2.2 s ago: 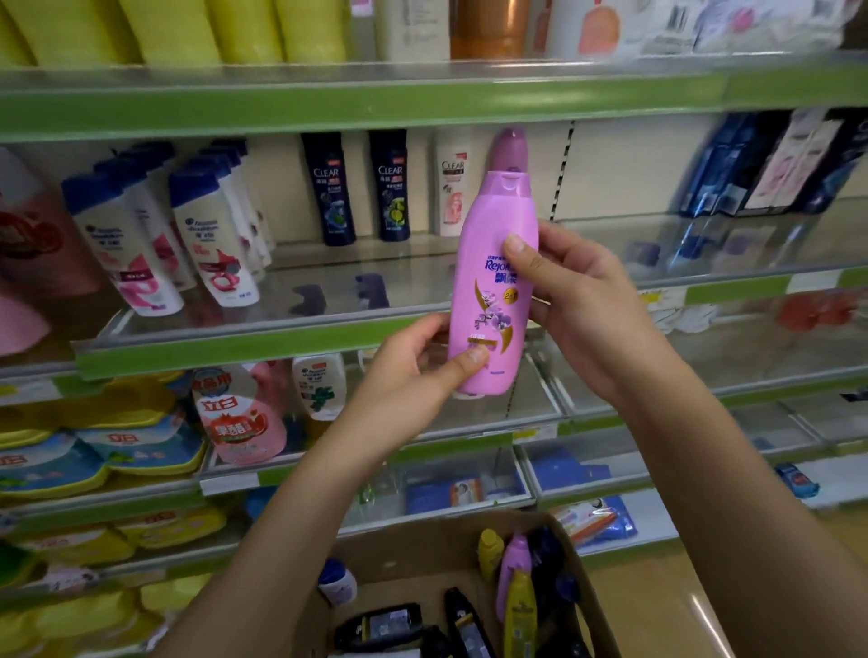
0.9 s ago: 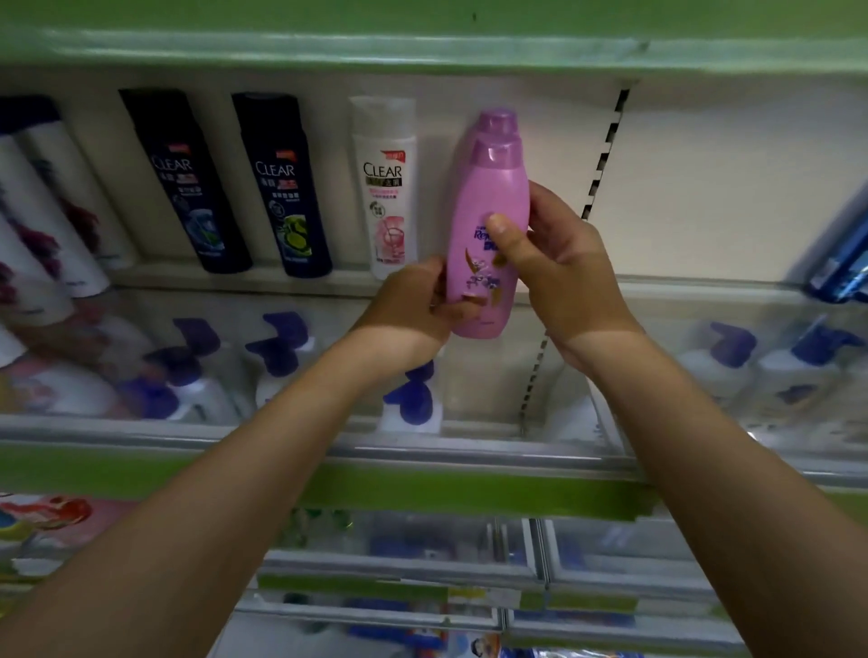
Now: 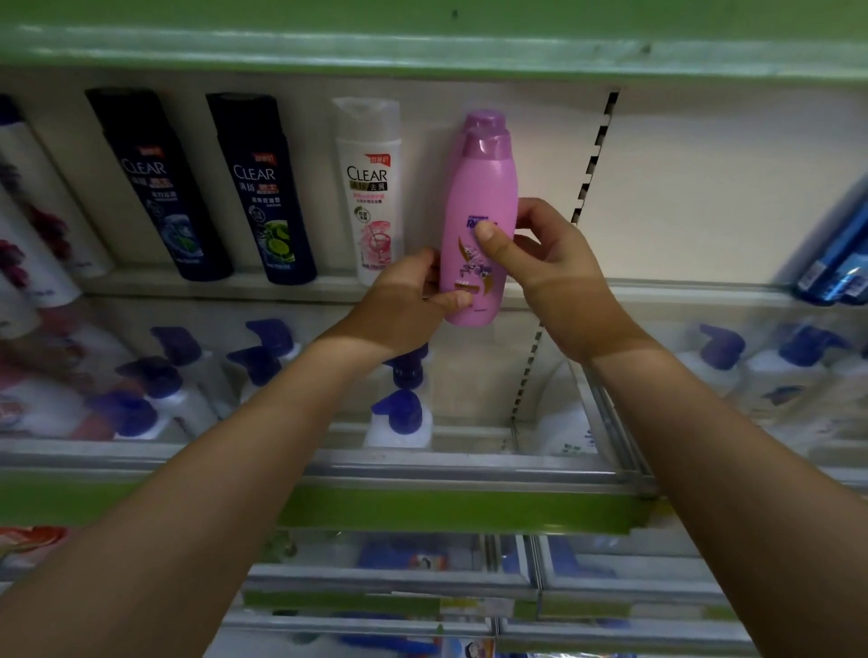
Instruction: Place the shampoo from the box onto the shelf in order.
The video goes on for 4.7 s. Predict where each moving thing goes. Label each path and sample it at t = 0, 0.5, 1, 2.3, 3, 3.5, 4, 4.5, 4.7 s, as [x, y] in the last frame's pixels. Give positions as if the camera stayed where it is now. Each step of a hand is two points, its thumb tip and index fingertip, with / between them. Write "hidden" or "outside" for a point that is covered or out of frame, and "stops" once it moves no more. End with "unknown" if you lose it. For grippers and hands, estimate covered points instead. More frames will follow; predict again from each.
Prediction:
left hand: [471, 292]/[471, 268] [437, 323]/[410, 283] [190, 650]/[200, 580] outside outside outside outside outside outside
right hand: [481, 232]/[485, 217] [517, 266]/[534, 237] [314, 565]/[328, 487] outside outside outside outside outside outside

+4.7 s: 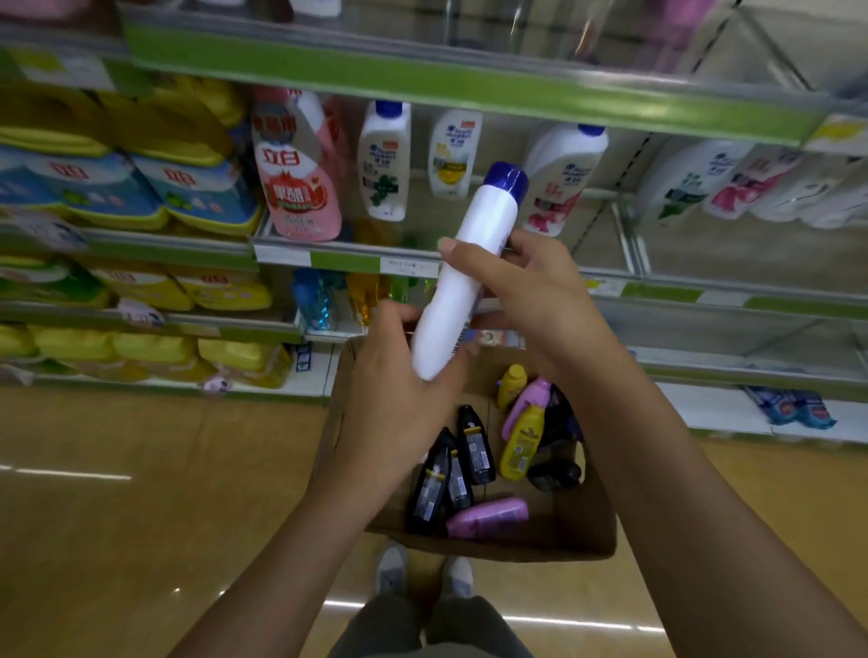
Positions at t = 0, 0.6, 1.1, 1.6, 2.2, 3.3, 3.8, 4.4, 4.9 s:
white Head & Shoulders bottle with blue cap: [467, 271] [497, 220] [479, 196] [478, 113] [400, 13] outside outside outside outside
left hand: [477, 342]/[433, 317] [494, 288]/[498, 269] [436, 264]/[459, 254] [455, 193]/[454, 178] [371, 90]/[384, 66] outside outside [271, 19]/outside [409, 261]/[403, 244]
right hand: [443, 245]/[454, 253] [509, 196]/[485, 175] [506, 122]/[468, 146] [510, 25]/[487, 41] outside outside outside outside [447, 230]/[448, 213]

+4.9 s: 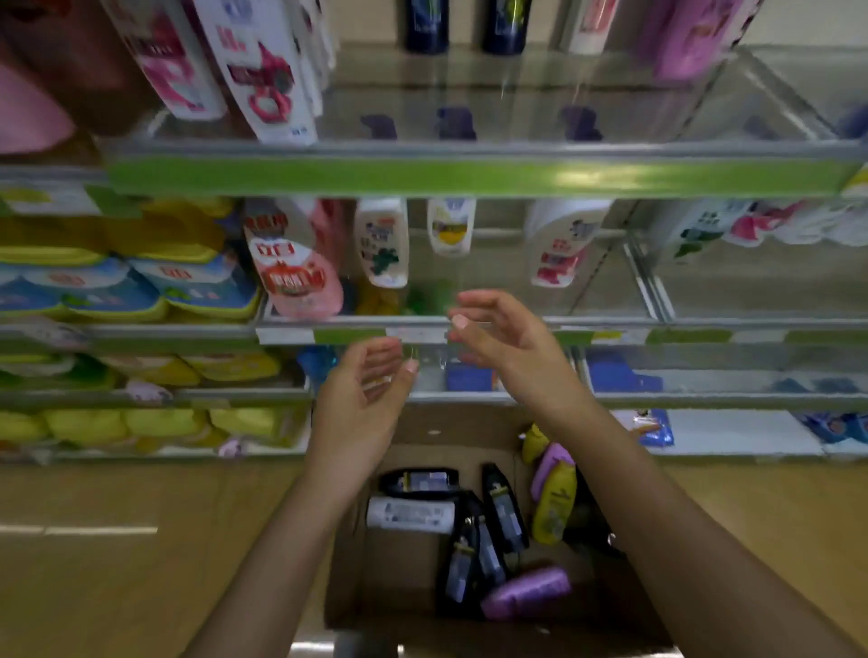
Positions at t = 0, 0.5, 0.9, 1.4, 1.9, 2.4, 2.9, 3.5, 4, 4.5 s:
white and pink Clear shampoo bottle: [411, 514] [411, 514] [406, 506] [403, 507] [411, 473] [421, 439] [430, 408] [503, 371] [648, 256] outside
left hand: [414, 360]/[406, 339] [409, 497]/[408, 488] [388, 524]/[388, 515] [381, 522]/[382, 513] [387, 501]/[391, 489] [419, 452]/[418, 423] [446, 424]/[435, 375] [478, 474]/[490, 418] [596, 378]/[593, 318] [716, 104]/[693, 65]
right hand: [453, 321]/[453, 300] [454, 456]/[451, 445] [424, 503]/[424, 486] [426, 519]/[421, 493] [429, 505]/[424, 475] [435, 485]/[416, 465] [477, 402]/[458, 378] [525, 265]/[521, 232] [725, 119]/[672, 110] outside

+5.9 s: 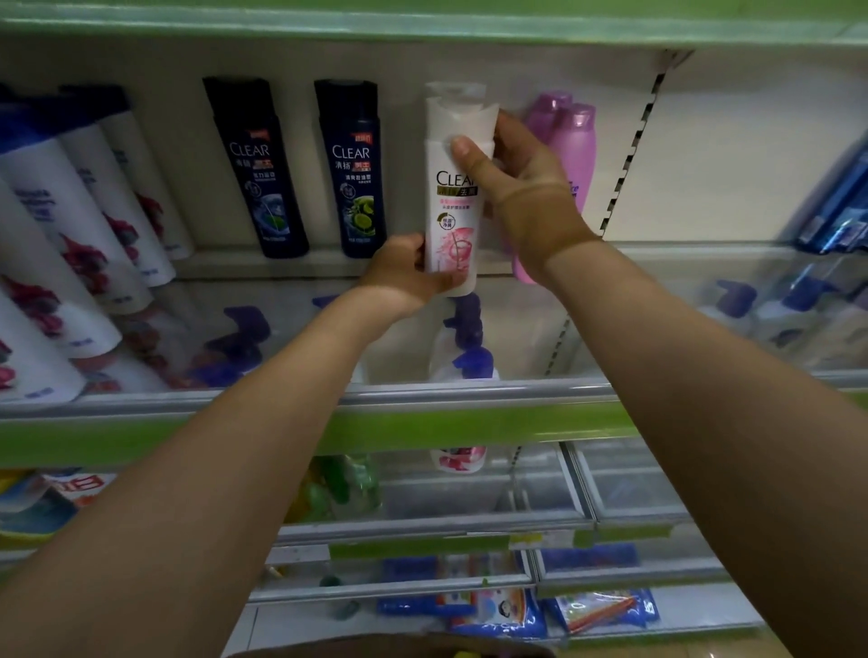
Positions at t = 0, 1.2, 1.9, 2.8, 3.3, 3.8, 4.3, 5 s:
left hand: [465, 273]/[454, 242] outside outside outside outside outside outside outside
right hand: [456, 155]/[458, 134] outside/[428, 586] outside outside outside outside outside outside

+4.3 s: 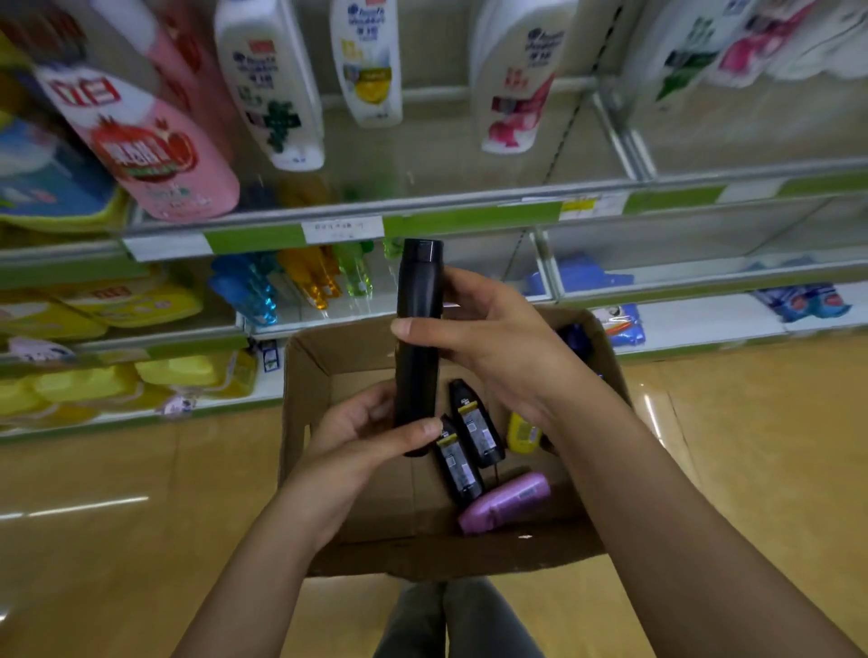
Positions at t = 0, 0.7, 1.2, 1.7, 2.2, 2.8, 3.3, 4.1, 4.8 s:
black Rejoice sunflower shampoo bottle: [418, 347] [456, 251] outside hidden hidden hidden outside outside outside
left hand: [446, 436]/[433, 386] [515, 372]/[459, 306] [510, 235]/[502, 151] unknown
right hand: [400, 333]/[400, 291] [416, 224]/[428, 181] outside unknown

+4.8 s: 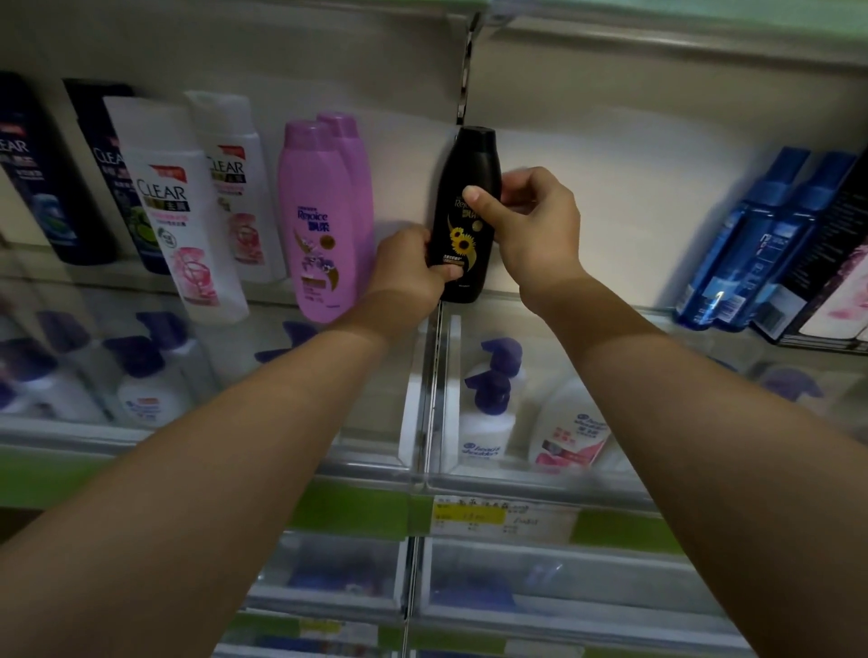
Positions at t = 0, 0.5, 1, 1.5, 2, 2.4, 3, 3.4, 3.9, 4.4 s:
left hand: [457, 266]/[447, 244] [452, 262]/[420, 246] [134, 306]/[119, 280] unknown
right hand: [464, 190]/[490, 190] [482, 185]/[515, 183] [246, 261]/[261, 237] unknown

